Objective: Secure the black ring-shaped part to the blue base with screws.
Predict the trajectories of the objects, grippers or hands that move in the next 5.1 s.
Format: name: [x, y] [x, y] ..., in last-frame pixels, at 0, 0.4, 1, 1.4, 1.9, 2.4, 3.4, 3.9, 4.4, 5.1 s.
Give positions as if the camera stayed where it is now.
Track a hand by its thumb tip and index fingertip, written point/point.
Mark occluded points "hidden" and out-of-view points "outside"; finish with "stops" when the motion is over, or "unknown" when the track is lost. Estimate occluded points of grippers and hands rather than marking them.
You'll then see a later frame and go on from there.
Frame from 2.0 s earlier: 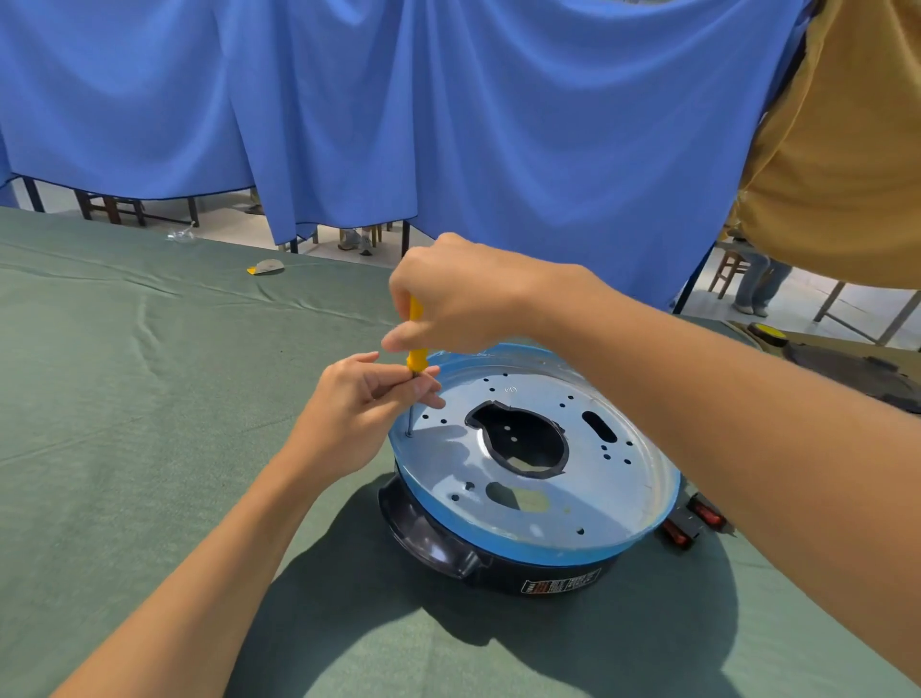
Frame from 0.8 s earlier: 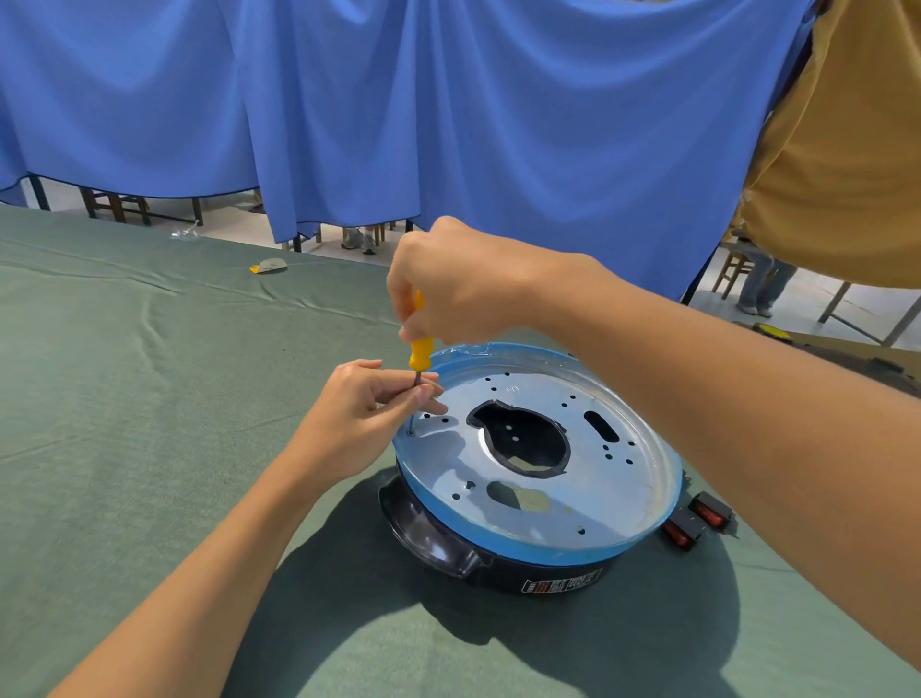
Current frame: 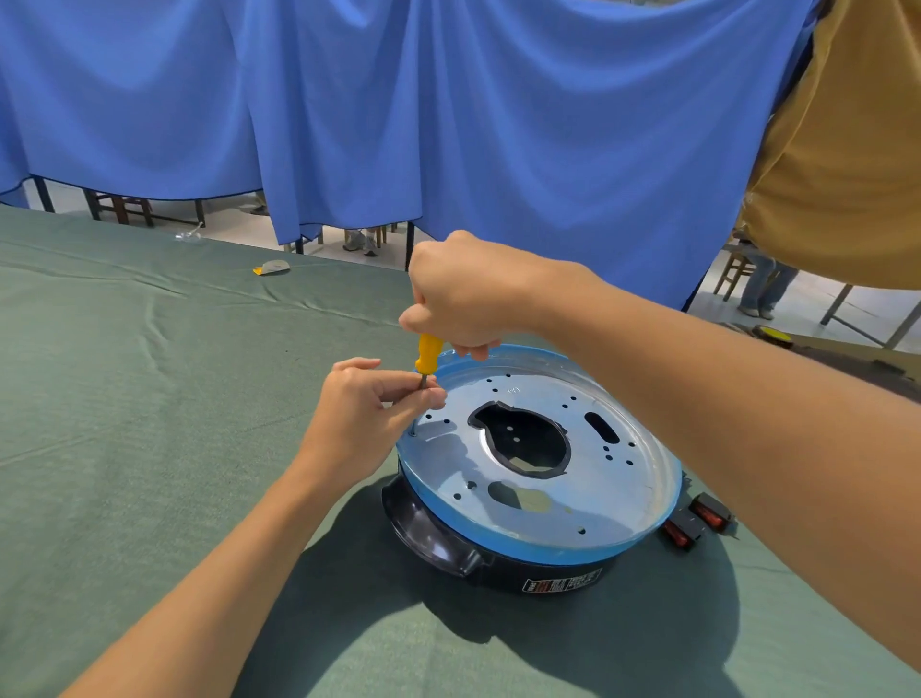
left hand: [435, 390]/[443, 392] [437, 396]/[451, 386] [418, 369]/[447, 392] stops
right hand: [417, 306]/[448, 319] [416, 361]/[422, 362] [388, 350]/[441, 361] [395, 352]/[444, 350] [384, 351]/[448, 337] [416, 348]/[446, 356] [418, 345]/[422, 343] [418, 347]/[448, 335] [422, 365]/[448, 355] [419, 329]/[449, 331]

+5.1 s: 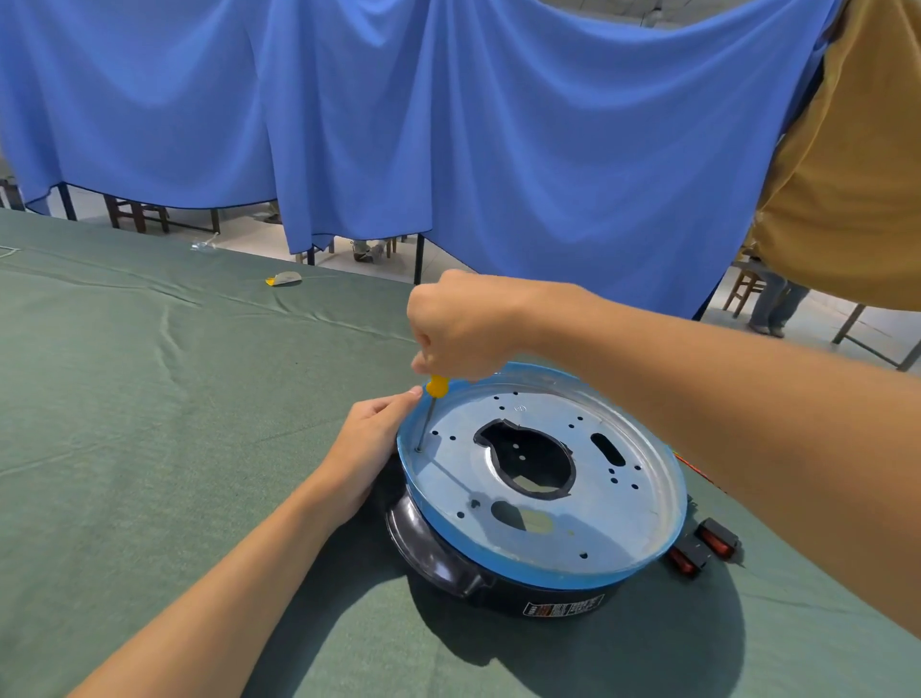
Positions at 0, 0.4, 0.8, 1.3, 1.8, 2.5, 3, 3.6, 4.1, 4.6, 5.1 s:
yellow-handled screwdriver: [437, 384] [427, 383] [425, 382] [433, 386] [441, 386] [434, 402] [452, 397] [619, 415] [669, 416] [698, 425] [686, 420]
round blue base: [541, 474] [542, 474] [542, 473] [542, 473] [544, 474] [542, 474] [541, 475] [535, 471] [534, 473] [535, 465] [524, 463]
black ring-shaped part: [489, 583] [488, 583] [489, 582] [489, 583] [493, 584] [492, 584] [491, 583] [487, 580] [478, 577] [479, 570] [472, 570]
left hand: [424, 389]/[449, 411] [422, 391]/[450, 415] [423, 389]/[449, 415] [421, 391]/[448, 413] [424, 390]/[451, 411] [423, 391]/[447, 419] [424, 387]/[451, 417] [416, 446]/[412, 457] [419, 442]/[414, 445] [438, 428]/[426, 429] [431, 424]/[421, 430]
right hand: [428, 349]/[457, 352] [419, 359]/[428, 352] [412, 366]/[426, 357] [414, 369]/[453, 367] [437, 365]/[454, 385] [431, 382]/[457, 373] [446, 378]/[477, 408] [587, 416]/[634, 451] [666, 466]/[650, 468] [674, 449]/[655, 440] [659, 437]/[644, 437]

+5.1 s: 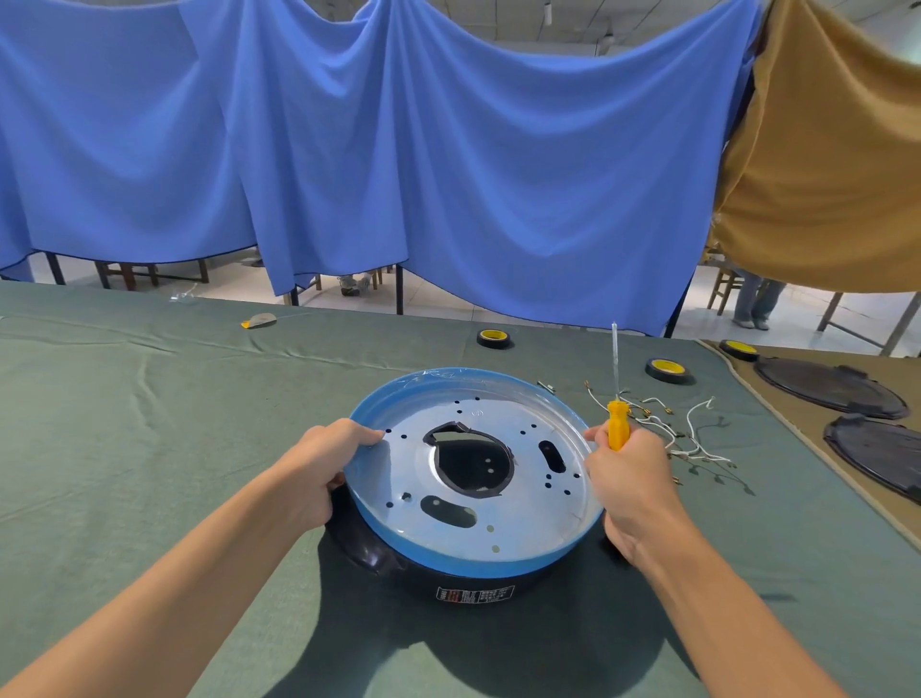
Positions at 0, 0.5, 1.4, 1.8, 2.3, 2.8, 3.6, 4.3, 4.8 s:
yellow-handled screwdriver: [617, 416] [634, 400] [619, 419] [571, 432] [551, 429] [555, 438] [542, 401] stops
round blue base: [473, 471] [451, 406] [440, 443] [421, 453] [422, 452] [412, 455] [407, 443] stops
black ring-shaped part: [429, 577] [370, 491] [413, 410] [412, 437] [410, 437] [407, 436] [405, 427] stops
left hand: [386, 442]/[378, 450] [346, 378]/[329, 381] [396, 439]/[407, 443] [430, 536]/[389, 492] [455, 459]/[426, 469] [470, 478]/[445, 463] [498, 459]/[454, 459] [497, 463]/[453, 465] [478, 473]/[438, 467]
right hand: [595, 434]/[582, 435] [590, 406]/[607, 428] [576, 423]/[584, 449] [525, 423]/[532, 457] [502, 430]/[510, 460] [508, 439]/[517, 466] [504, 424]/[526, 428] [527, 428]/[527, 429] [517, 438]/[517, 434]

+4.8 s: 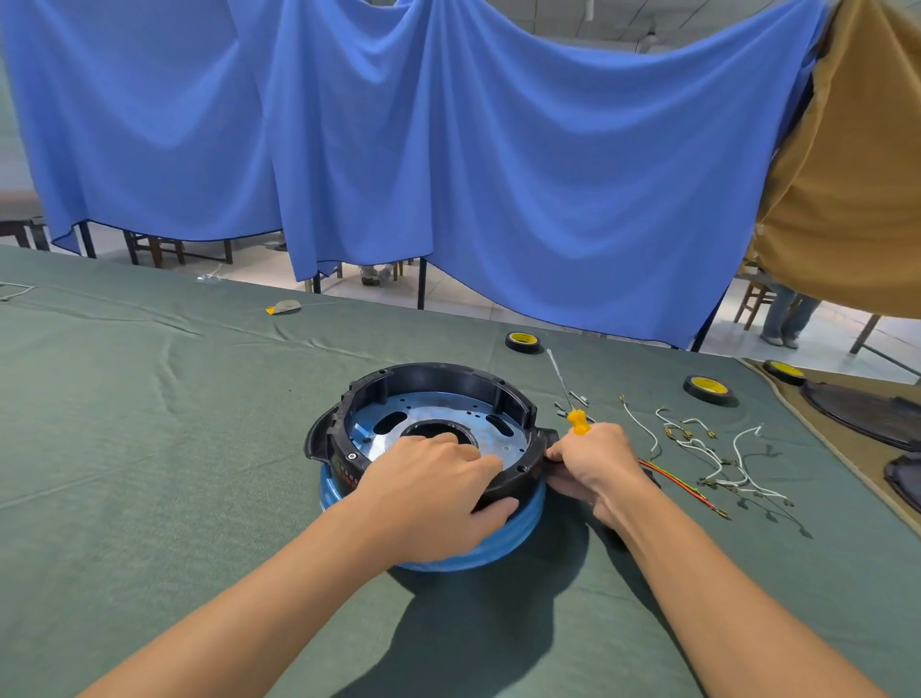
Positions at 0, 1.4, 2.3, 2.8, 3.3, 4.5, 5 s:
yellow-handled screwdriver: [577, 420] [560, 486] stops
round blue base: [435, 453] [417, 429] [414, 428] [419, 434] [412, 433] stops
black ring-shaped part: [435, 435] [417, 412] [416, 407] [418, 410] [409, 410] stops
small silver nut: hidden hidden [539, 402] [475, 429] stops
left hand: [516, 493]/[471, 482] [491, 430]/[452, 457] [484, 445]/[435, 439] [476, 474]/[446, 421] [490, 469]/[422, 467] stops
right hand: [551, 453]/[552, 449] [564, 420]/[558, 411] [537, 397]/[533, 402] [477, 426]/[472, 427] [485, 432]/[479, 429] [487, 430]/[476, 419] [480, 433]/[474, 421]

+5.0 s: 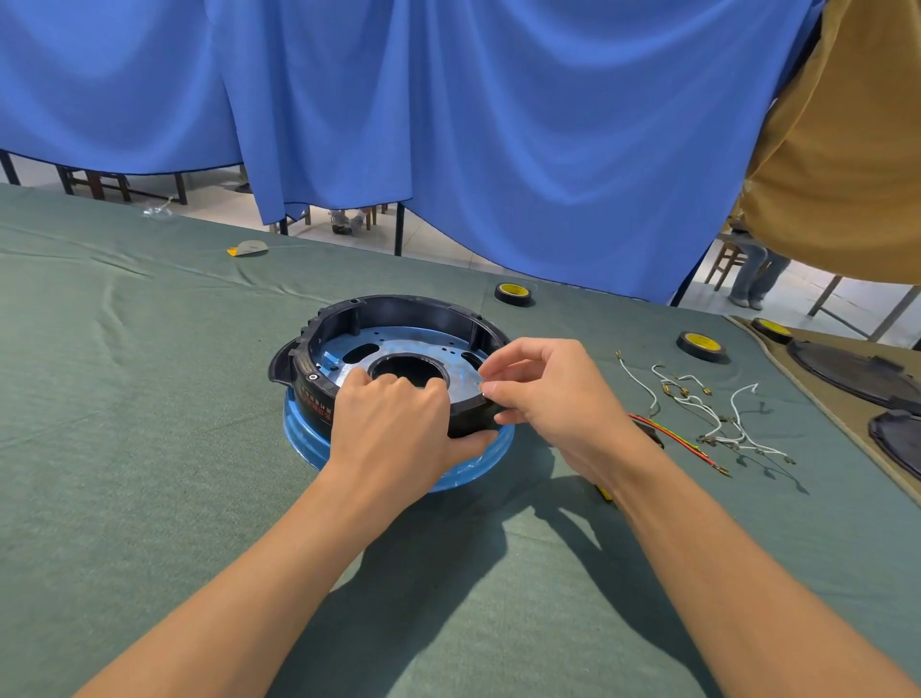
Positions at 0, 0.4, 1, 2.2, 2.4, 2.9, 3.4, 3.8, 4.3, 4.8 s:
round blue base: [401, 389] [402, 390] [401, 386] [407, 387] [406, 385] [405, 390] [409, 393] [408, 395] [406, 391] [508, 323]
black ring-shaped part: [400, 367] [399, 369] [400, 367] [406, 363] [406, 363] [404, 366] [407, 370] [407, 371] [403, 369] [473, 280]
small silver screw: hidden hidden hidden hidden hidden [528, 457] [515, 451] [524, 451] [527, 444] [562, 326]
left hand: [494, 424]/[419, 423] [491, 428]/[415, 428] [493, 427]/[416, 427] [487, 406]/[415, 429] [488, 407]/[412, 431] [495, 407]/[412, 430] [494, 411]/[413, 425] [486, 454]/[462, 393] [452, 464]/[451, 382] [494, 370]/[450, 266]
right hand: [482, 388]/[476, 375] [496, 396]/[483, 373] [487, 393]/[498, 365] [558, 354]/[548, 350] [554, 362]/[545, 344] [532, 448]/[525, 431] [524, 447]/[522, 422] [527, 450]/[530, 424] [529, 446]/[536, 415] [560, 314]/[575, 287]

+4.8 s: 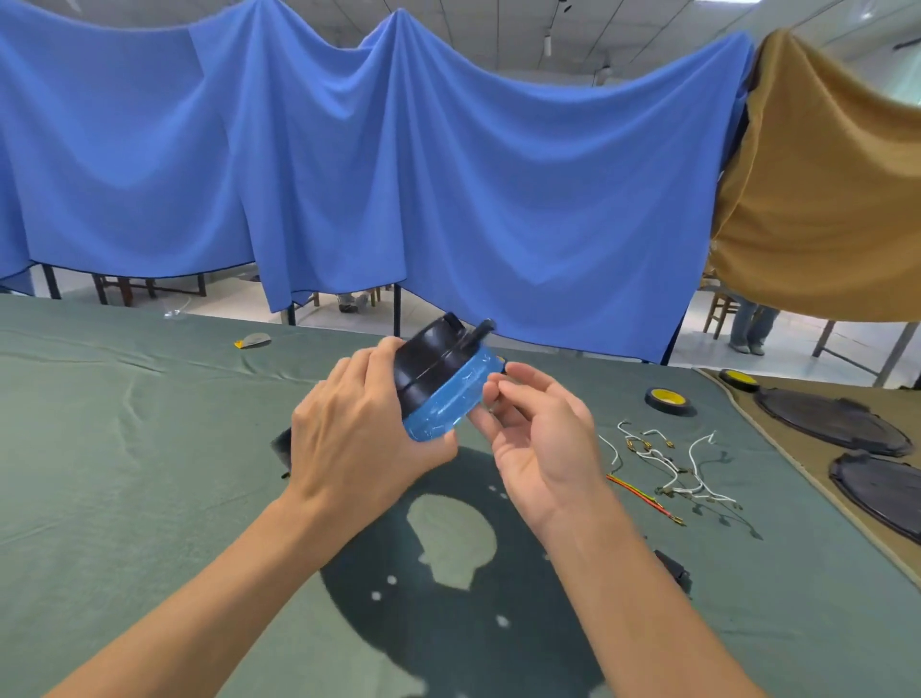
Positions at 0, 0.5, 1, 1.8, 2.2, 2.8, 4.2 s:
round blue base: [449, 400] [411, 448] [465, 526] [447, 529] [455, 528] [454, 531] [446, 534]
black ring-shaped part: [417, 367] [345, 310] [383, 459] [434, 658] [441, 665] stops
small silver screw: [492, 400] [430, 288] [429, 371] [376, 434] [369, 439] [363, 446] [361, 455]
left hand: [440, 440]/[398, 357] [388, 322]/[379, 335] [392, 381]/[408, 404] [366, 475]/[365, 476] [370, 468]/[374, 470] [365, 467]/[363, 473] [363, 462]/[370, 475]
right hand: [490, 390]/[499, 368] [441, 271]/[441, 244] [437, 357]/[436, 340] [394, 418]/[368, 406] [384, 421]/[355, 409] [374, 422]/[342, 418] [363, 444]/[353, 449]

